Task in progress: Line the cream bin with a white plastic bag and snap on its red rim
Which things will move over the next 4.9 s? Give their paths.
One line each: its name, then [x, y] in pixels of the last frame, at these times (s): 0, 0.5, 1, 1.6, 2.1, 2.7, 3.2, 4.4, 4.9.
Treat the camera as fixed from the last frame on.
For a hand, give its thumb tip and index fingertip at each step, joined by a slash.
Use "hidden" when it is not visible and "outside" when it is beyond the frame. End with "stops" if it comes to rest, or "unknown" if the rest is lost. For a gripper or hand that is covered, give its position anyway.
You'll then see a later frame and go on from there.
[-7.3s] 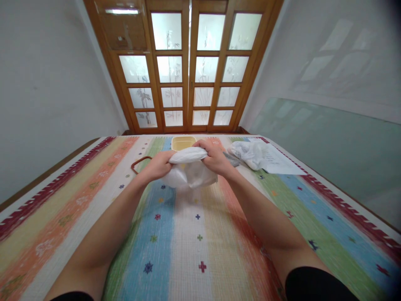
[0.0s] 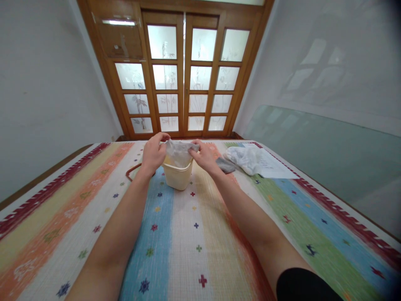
white plastic bag: [180, 153] [183, 157] [185, 157] [183, 156] [181, 155] [181, 155] [177, 156] [175, 159] [175, 161]
left hand: [164, 145]/[172, 139] [176, 157]/[179, 156] [175, 156]/[181, 157] [177, 155]/[176, 158] [169, 150]/[163, 156] [168, 152]/[170, 145] [167, 148]/[165, 153] [175, 159]/[178, 154] [161, 152]/[162, 153]
right hand: [191, 151]/[189, 148] [189, 148]/[188, 156] [195, 144]/[197, 152] [191, 151]/[194, 153] [195, 147]/[199, 154] [193, 150]/[194, 154] [191, 151]/[193, 156] [185, 167]/[188, 166] [188, 175]/[193, 175]

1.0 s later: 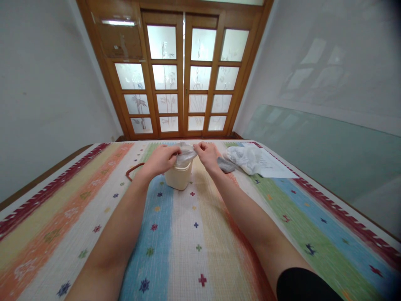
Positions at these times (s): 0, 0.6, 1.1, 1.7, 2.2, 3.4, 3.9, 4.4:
white plastic bag: [185, 156] [182, 156] [180, 154] [180, 155] [177, 156] [175, 159] stops
left hand: [175, 155]/[181, 157] [177, 155]/[175, 158] [169, 150]/[163, 156] [168, 152]/[169, 145] [167, 148]/[164, 152] [174, 159]/[177, 154] [160, 152]/[161, 153] [171, 154]/[173, 149]
right hand: [195, 144]/[196, 151] [190, 151]/[193, 153] [194, 147]/[198, 154] [193, 150]/[193, 154] [190, 151]/[192, 156] [185, 167]/[187, 166] [187, 175]/[192, 174] [185, 155]/[192, 164]

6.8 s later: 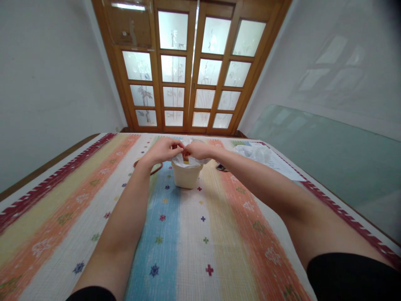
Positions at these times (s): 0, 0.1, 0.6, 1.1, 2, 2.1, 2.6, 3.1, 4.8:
left hand: [183, 151]/[184, 153] [180, 154]/[182, 154] [186, 150]/[188, 144] [181, 149]/[181, 152] [185, 167]/[188, 162] [183, 167]/[187, 163] [178, 168]/[182, 167] [176, 171]/[178, 169] [186, 170]/[174, 150]
right hand: [186, 157]/[184, 159] [187, 147]/[185, 150] [195, 142]/[193, 141] [194, 146]/[194, 145] [200, 169]/[200, 162] [198, 172]/[200, 166] [198, 176]/[199, 173] [201, 180]/[202, 177] [192, 171]/[207, 146]

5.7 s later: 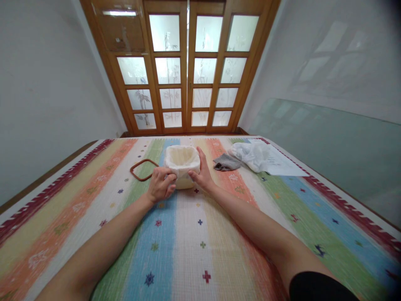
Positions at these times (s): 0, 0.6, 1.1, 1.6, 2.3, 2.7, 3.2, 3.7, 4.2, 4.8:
left hand: [175, 184]/[176, 179] [179, 151]/[181, 145] unknown
right hand: [189, 173]/[198, 149] [191, 151]/[186, 142] [199, 141]/[189, 142] [199, 141]/[187, 146] [190, 170]/[188, 144] [187, 172]/[192, 142] [190, 172]/[197, 144] [190, 171]/[197, 146] [196, 164]/[199, 142] [203, 154]/[199, 144]

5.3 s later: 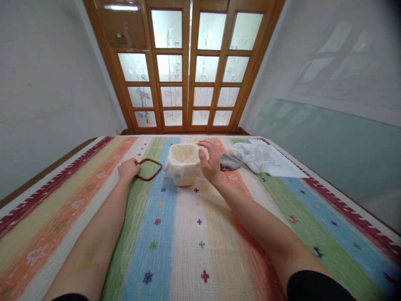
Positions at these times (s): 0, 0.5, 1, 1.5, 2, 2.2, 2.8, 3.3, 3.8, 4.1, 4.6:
red bin rim: [148, 169] [148, 151] [171, 149] [178, 151] [181, 153] [181, 154] [178, 155] [179, 155] [181, 157] [182, 158] [186, 159]
left hand: [139, 165]/[138, 165] [139, 150]/[137, 151] [161, 143]/[160, 144] [163, 141]/[167, 143] [165, 143]/[172, 143] [166, 145]/[171, 144] [165, 149]/[171, 145] [166, 151]/[172, 146] [169, 157]/[175, 147] [173, 159]/[174, 151] [174, 160]/[182, 152]
right hand: [201, 151]/[197, 147] [174, 172]/[174, 167] [189, 159]/[185, 146] [192, 158]/[188, 156] [193, 161]/[191, 160] [193, 161]/[192, 160] [192, 163]/[190, 163] [181, 164]/[187, 164] [187, 162]/[185, 154] [194, 156]/[190, 153] [200, 153]/[196, 150]

